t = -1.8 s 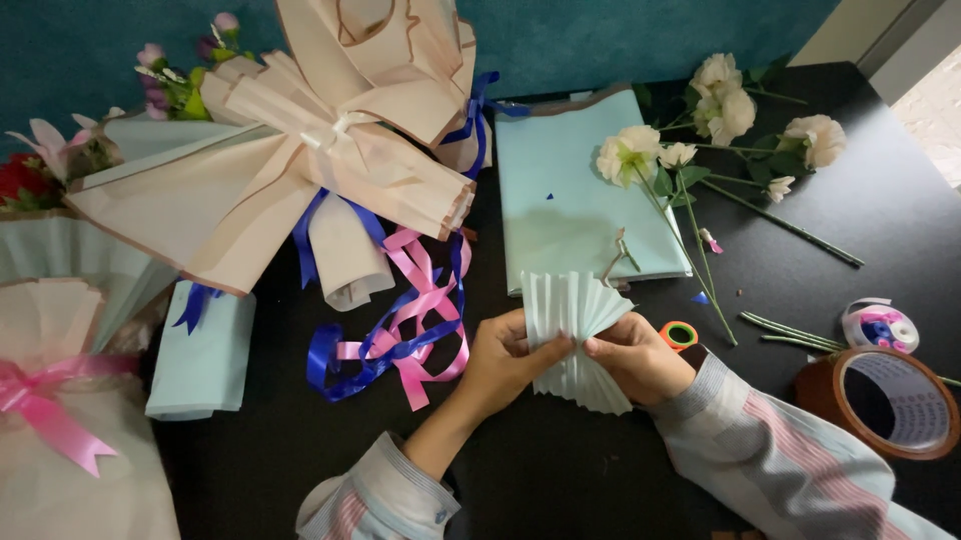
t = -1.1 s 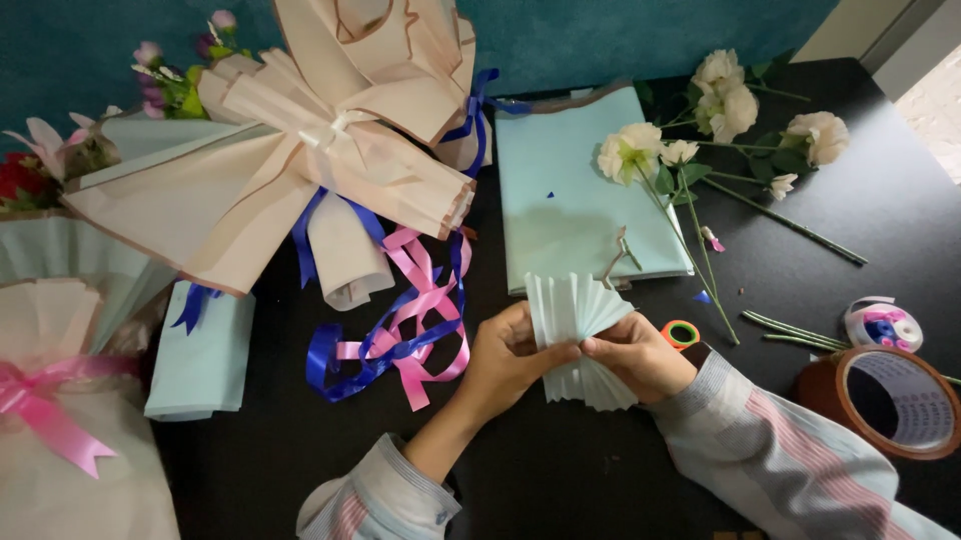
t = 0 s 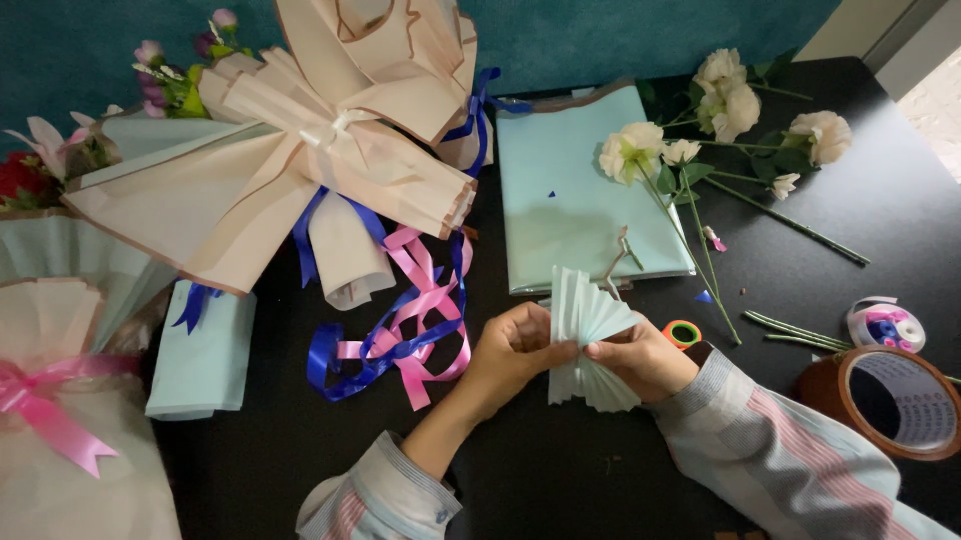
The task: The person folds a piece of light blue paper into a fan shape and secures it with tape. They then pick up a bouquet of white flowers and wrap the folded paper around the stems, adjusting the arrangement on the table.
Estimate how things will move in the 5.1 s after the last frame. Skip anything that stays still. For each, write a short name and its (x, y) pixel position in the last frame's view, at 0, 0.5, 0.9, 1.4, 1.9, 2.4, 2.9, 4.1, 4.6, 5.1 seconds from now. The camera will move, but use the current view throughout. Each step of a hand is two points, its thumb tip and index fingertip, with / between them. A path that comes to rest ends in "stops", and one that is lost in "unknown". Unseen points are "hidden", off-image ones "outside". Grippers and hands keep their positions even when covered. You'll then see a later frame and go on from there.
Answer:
left hand: (584, 349)/(567, 334) (577, 340)/(566, 332) (574, 335)/(564, 333) (570, 335)/(563, 329) (568, 337)/(556, 319) (560, 345)/(555, 333) (575, 338)/(568, 321) (570, 344)/(570, 331) (586, 353)/(570, 329) (574, 350)/(566, 328)

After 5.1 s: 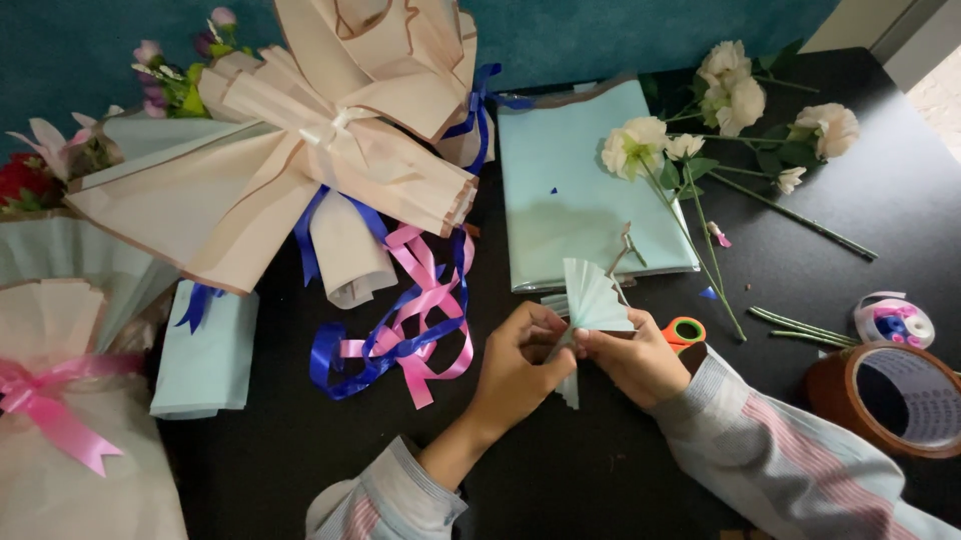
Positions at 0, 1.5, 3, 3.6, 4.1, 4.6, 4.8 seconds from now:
pleated light blue paper: (583, 321) (590, 310) (581, 355) (566, 342) (516, 331) (544, 330) (573, 345)
left hand: (577, 349)/(569, 327) (584, 351)/(578, 329) (600, 362)/(583, 340) (583, 361)/(580, 351) (527, 344)/(536, 334) (566, 339)/(569, 334) (581, 354)/(578, 343)
right hand: (574, 337)/(581, 331) (561, 345)/(566, 332) (580, 313)/(586, 319) (603, 309)/(591, 300) (590, 337)/(592, 325) (586, 317)/(578, 307) (573, 352)/(580, 335)

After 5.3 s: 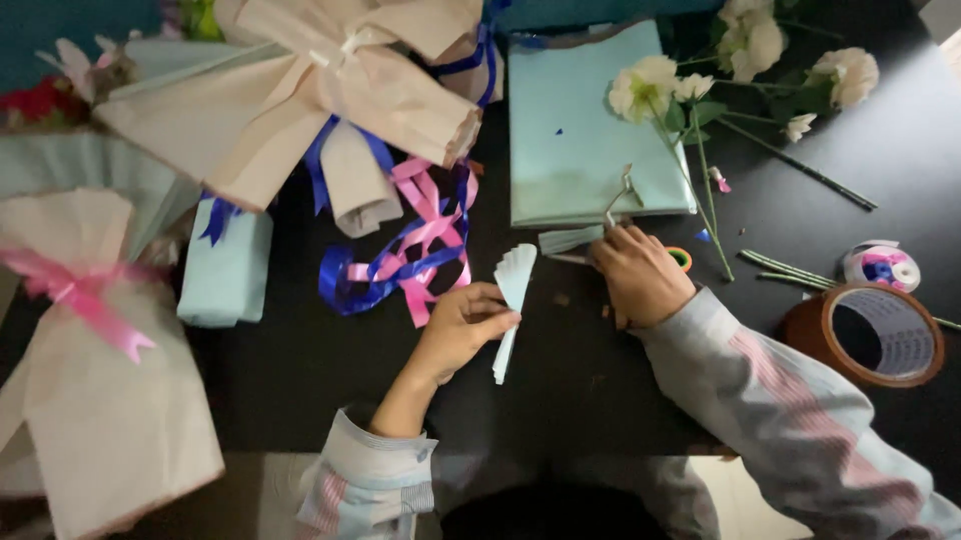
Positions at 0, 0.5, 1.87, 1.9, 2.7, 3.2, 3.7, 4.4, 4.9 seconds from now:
pleated light blue paper: (510, 307) (510, 334) (498, 331) (498, 331) (497, 335) (497, 326) (504, 329) (504, 328) (496, 335)
orange-handled scissors: (616, 261) (563, 339) (579, 280) (579, 277) (619, 270) (619, 270) (619, 270) (593, 275) (588, 282)
left hand: (518, 316)/(511, 296) (514, 343)/(492, 316) (503, 347)/(499, 333) (503, 347)/(499, 332) (493, 353)/(494, 344) (482, 326)/(482, 328) (492, 326)/(484, 330) (495, 342)/(493, 338) (498, 336)/(502, 334)
right hand: (595, 286)/(595, 257) (556, 339)/(550, 337) (588, 284)/(577, 281) (591, 280)/(580, 276) (526, 320)/(508, 314) (518, 323)/(523, 325) (529, 332)/(522, 328) (566, 288)/(569, 269) (577, 291)/(583, 278)

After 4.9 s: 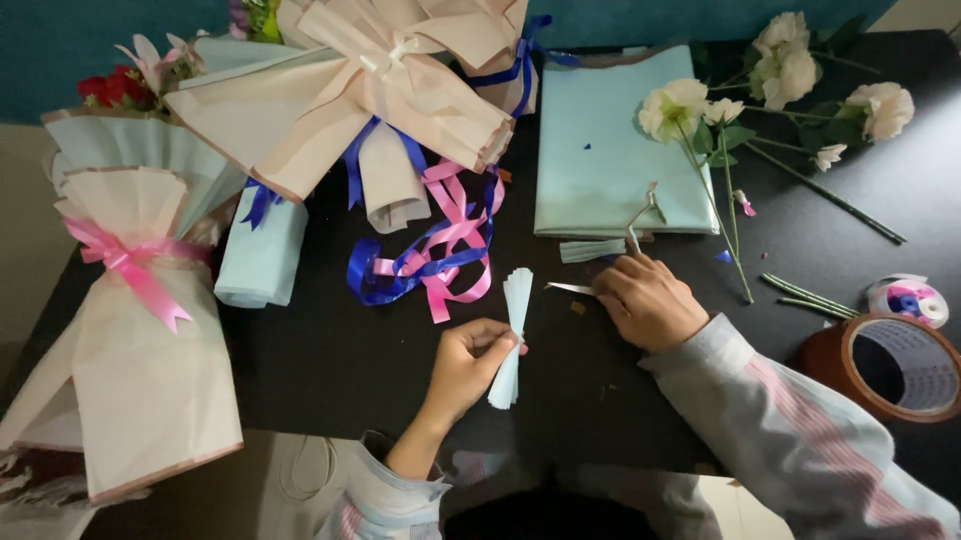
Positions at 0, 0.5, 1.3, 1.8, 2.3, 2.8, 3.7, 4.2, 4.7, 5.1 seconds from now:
pleated light blue paper: (514, 336) (539, 345) (556, 360) (532, 367) (531, 361) (526, 357) stops
orange-handled scissors: (607, 293) (624, 300) (624, 300) (624, 300) (624, 300) (624, 300) (595, 328) (583, 336) (586, 311) (589, 301)
left hand: (515, 337)/(519, 336) (543, 354)/(545, 341) (551, 360)/(550, 363) (533, 376)/(532, 374) (530, 373)/(535, 355) (529, 368)/(527, 347) (528, 378)/(527, 330) (535, 378)/(529, 304) (532, 377)/(526, 294) (536, 378)/(530, 316)
right hand: (596, 301)/(602, 288) (541, 335)/(536, 317) (545, 336)/(543, 337) (526, 341)/(542, 343) (533, 340)/(541, 343) (528, 336)/(543, 327) (600, 327)/(587, 330) (572, 345)/(554, 342) (575, 313)/(553, 309) (580, 302)/(557, 292)

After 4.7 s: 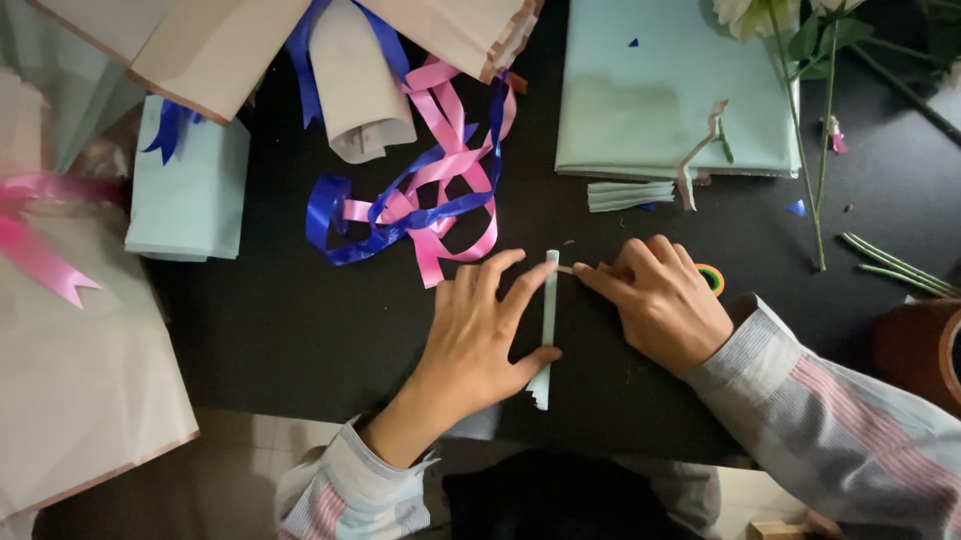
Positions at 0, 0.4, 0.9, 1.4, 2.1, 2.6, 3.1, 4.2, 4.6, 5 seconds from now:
pleated light blue paper: (548, 327) (549, 329) (555, 316) (553, 311) (554, 310) (556, 314) (557, 312) (564, 314) (569, 322) (557, 323)
orange-handled scissors: (623, 276) (625, 261) (629, 294) (621, 269) (624, 247) (634, 265) (629, 264) (660, 251) stops
left hand: (552, 360)/(552, 259) (557, 361)/(554, 284) (562, 343)/(553, 256) (560, 342)/(553, 251) (563, 341)/(555, 263) (564, 342)/(553, 255) (565, 346)/(555, 251) (578, 338)/(552, 265) (559, 330)/(572, 283) (530, 370)/(535, 308)
right hand: (611, 281)/(581, 272) (614, 262)/(585, 248) (627, 299)/(586, 307) (618, 274)/(585, 271) (610, 254)/(583, 243) (628, 271)/(594, 263) (618, 270)/(589, 267) (574, 317)/(564, 308) (563, 347)/(569, 314) (583, 341)/(577, 329)

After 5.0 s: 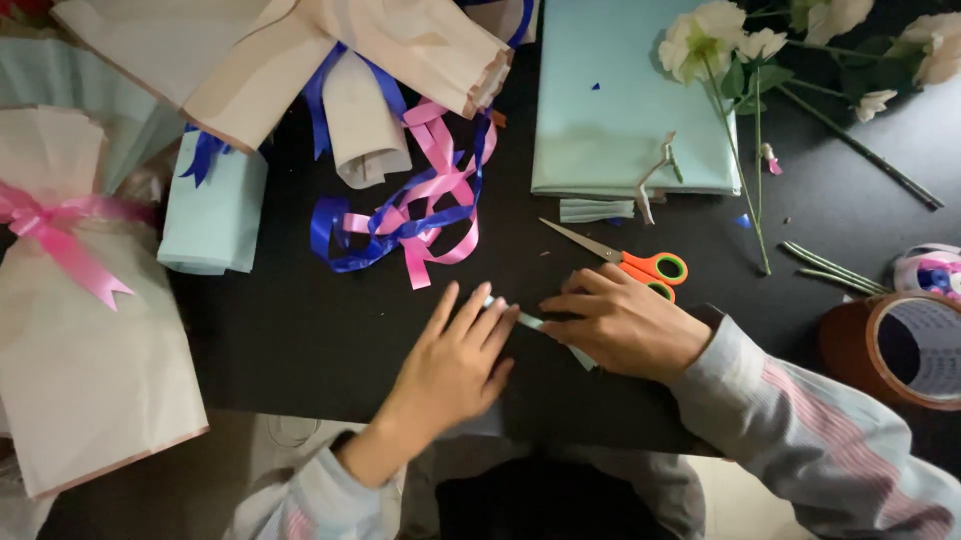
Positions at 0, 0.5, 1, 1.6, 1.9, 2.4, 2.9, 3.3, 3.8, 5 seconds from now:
pleated light blue paper: (533, 322) (517, 334) stops
orange-handled scissors: (625, 261) (625, 261) (625, 261) (625, 261) (605, 244) (581, 313) (571, 296) (562, 284) (560, 263) (571, 300)
left hand: (511, 366)/(514, 310) (530, 407)/(501, 349) (524, 362)/(516, 355) (524, 367)/(516, 301) (525, 364)/(520, 298) (523, 367)/(517, 289) (526, 365)/(515, 288) (525, 363)/(516, 298) (528, 366)/(515, 293) (525, 358)/(509, 279)
right hand: (555, 336)/(551, 327) (544, 344)/(527, 317) (541, 332)/(520, 317) (579, 279)/(568, 271) (600, 251)/(591, 236) (575, 321)/(555, 320) (562, 300)/(553, 303) (563, 288)/(547, 286) (558, 267)/(547, 262) (574, 299)/(544, 305)

